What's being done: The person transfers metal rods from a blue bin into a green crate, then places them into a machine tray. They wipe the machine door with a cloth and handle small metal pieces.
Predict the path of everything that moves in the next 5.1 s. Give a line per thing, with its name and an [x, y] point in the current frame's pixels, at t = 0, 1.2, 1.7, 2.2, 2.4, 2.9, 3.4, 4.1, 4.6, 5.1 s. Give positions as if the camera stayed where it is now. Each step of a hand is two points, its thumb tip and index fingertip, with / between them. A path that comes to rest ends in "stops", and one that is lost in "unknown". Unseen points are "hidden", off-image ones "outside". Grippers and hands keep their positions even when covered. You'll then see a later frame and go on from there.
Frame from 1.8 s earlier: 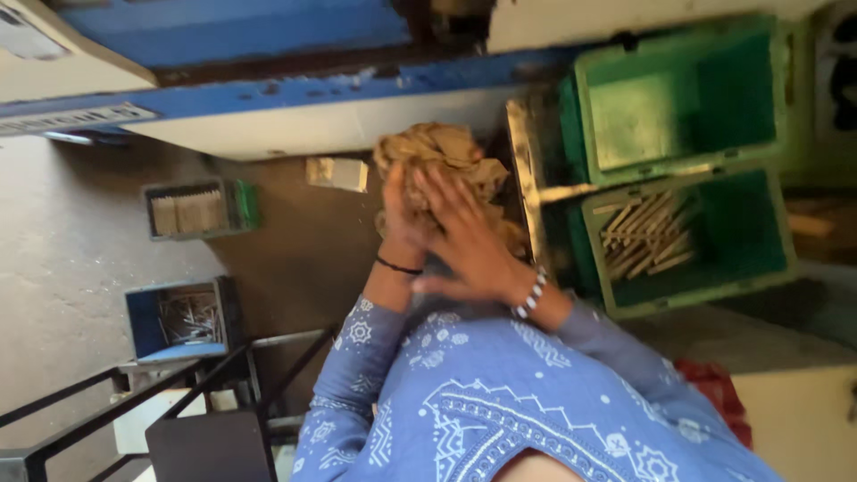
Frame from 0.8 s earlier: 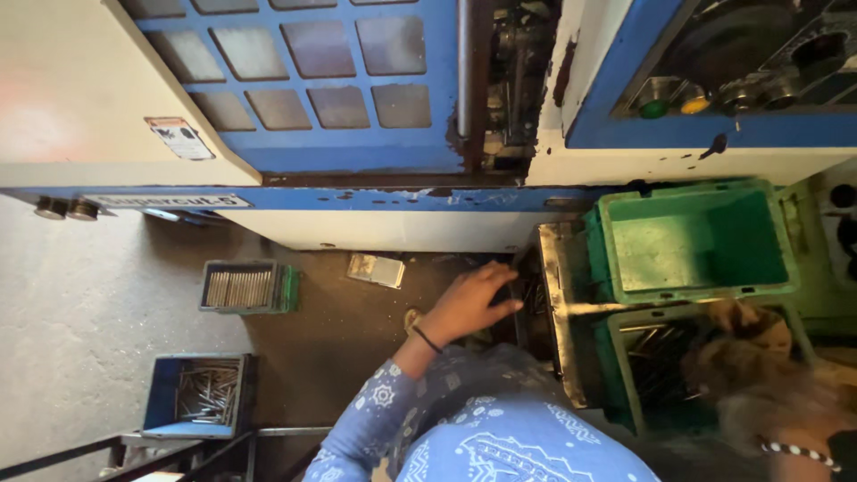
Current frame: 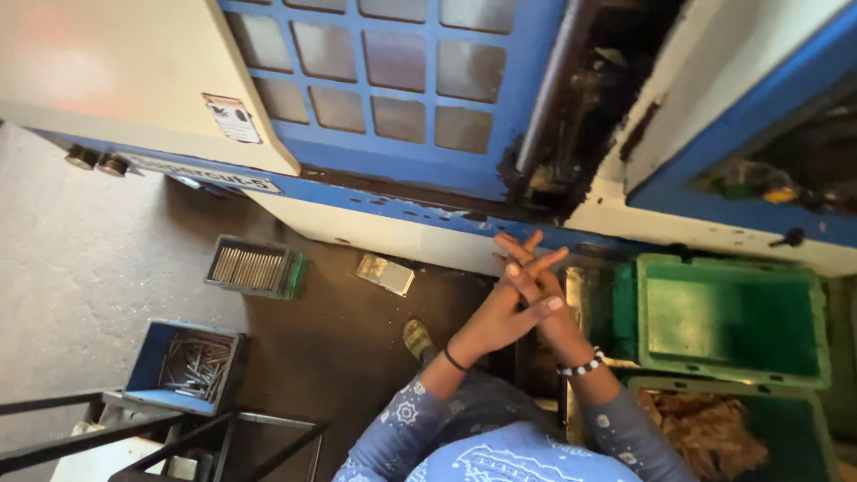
left hand: [562, 305]/[563, 251] [582, 101]/[579, 29] [587, 80]/[591, 21] [582, 89]/[583, 44] [582, 90]/[586, 30] [563, 94]/[575, 36] [553, 91]/[564, 15] [562, 89]/[568, 17] [582, 81]/[579, 44] [584, 83]/[584, 35]
right hand: [510, 263]/[500, 235] [551, 127]/[565, 107] [548, 115]/[559, 93] [542, 116]/[559, 94] [540, 117]/[554, 95] [522, 107]/[531, 80] [526, 109]/[531, 87] [519, 111]/[533, 87] [540, 107]/[565, 80] [543, 117]/[571, 88]

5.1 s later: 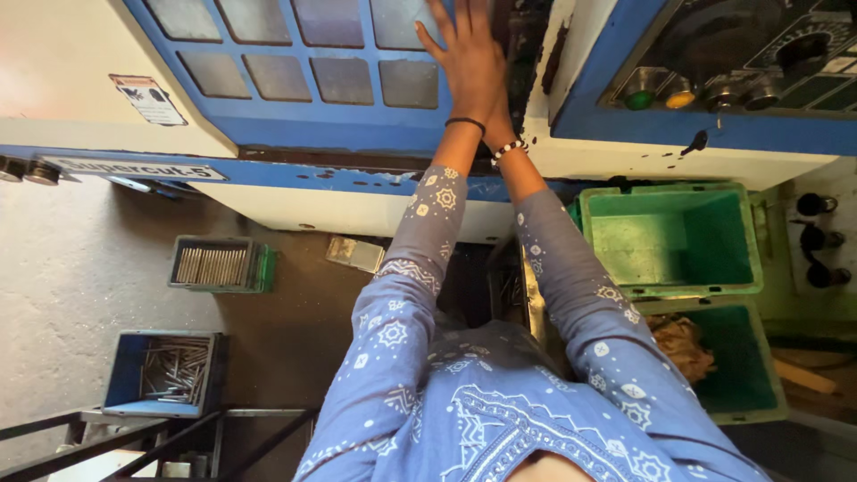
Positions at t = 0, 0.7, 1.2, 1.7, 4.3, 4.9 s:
left hand: [489, 38]/outside [489, 37]/outside [464, 43]/outside [466, 45]/outside unknown
right hand: [459, 80]/[481, 44] [462, 73]/[476, 41] [446, 73]/[457, 40] [444, 62]/[449, 33] [486, 73]/[486, 61] [512, 95]/[500, 95]

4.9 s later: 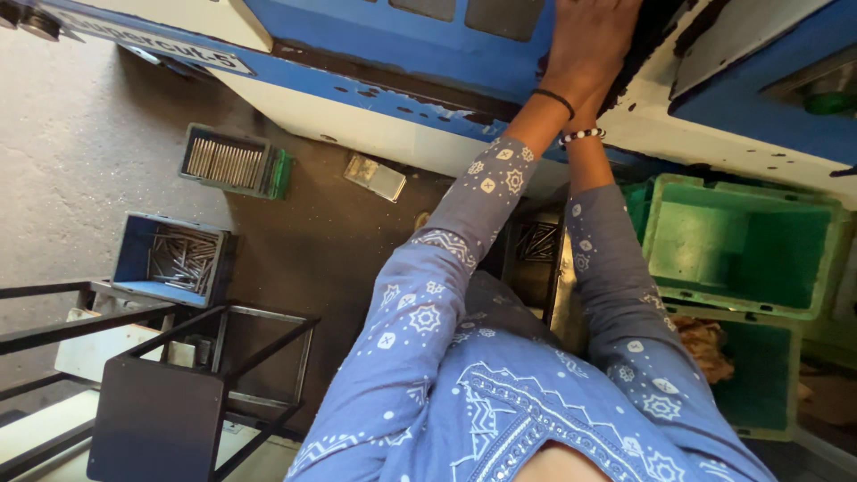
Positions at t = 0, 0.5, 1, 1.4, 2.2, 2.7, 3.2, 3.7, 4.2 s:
left hand: [619, 31]/outside [574, 173]/[534, 44] [597, 266]/[598, 88] [609, 283]/[621, 123] [608, 309]/[601, 185] [598, 328]/[587, 205] [649, 277]/[648, 262] [395, 133]/[397, 127] [153, 105]/[97, 85]
right hand: [597, 31]/[579, 25] [588, 19]/[596, 13] outside outside outside outside outside outside [577, 20]/outside

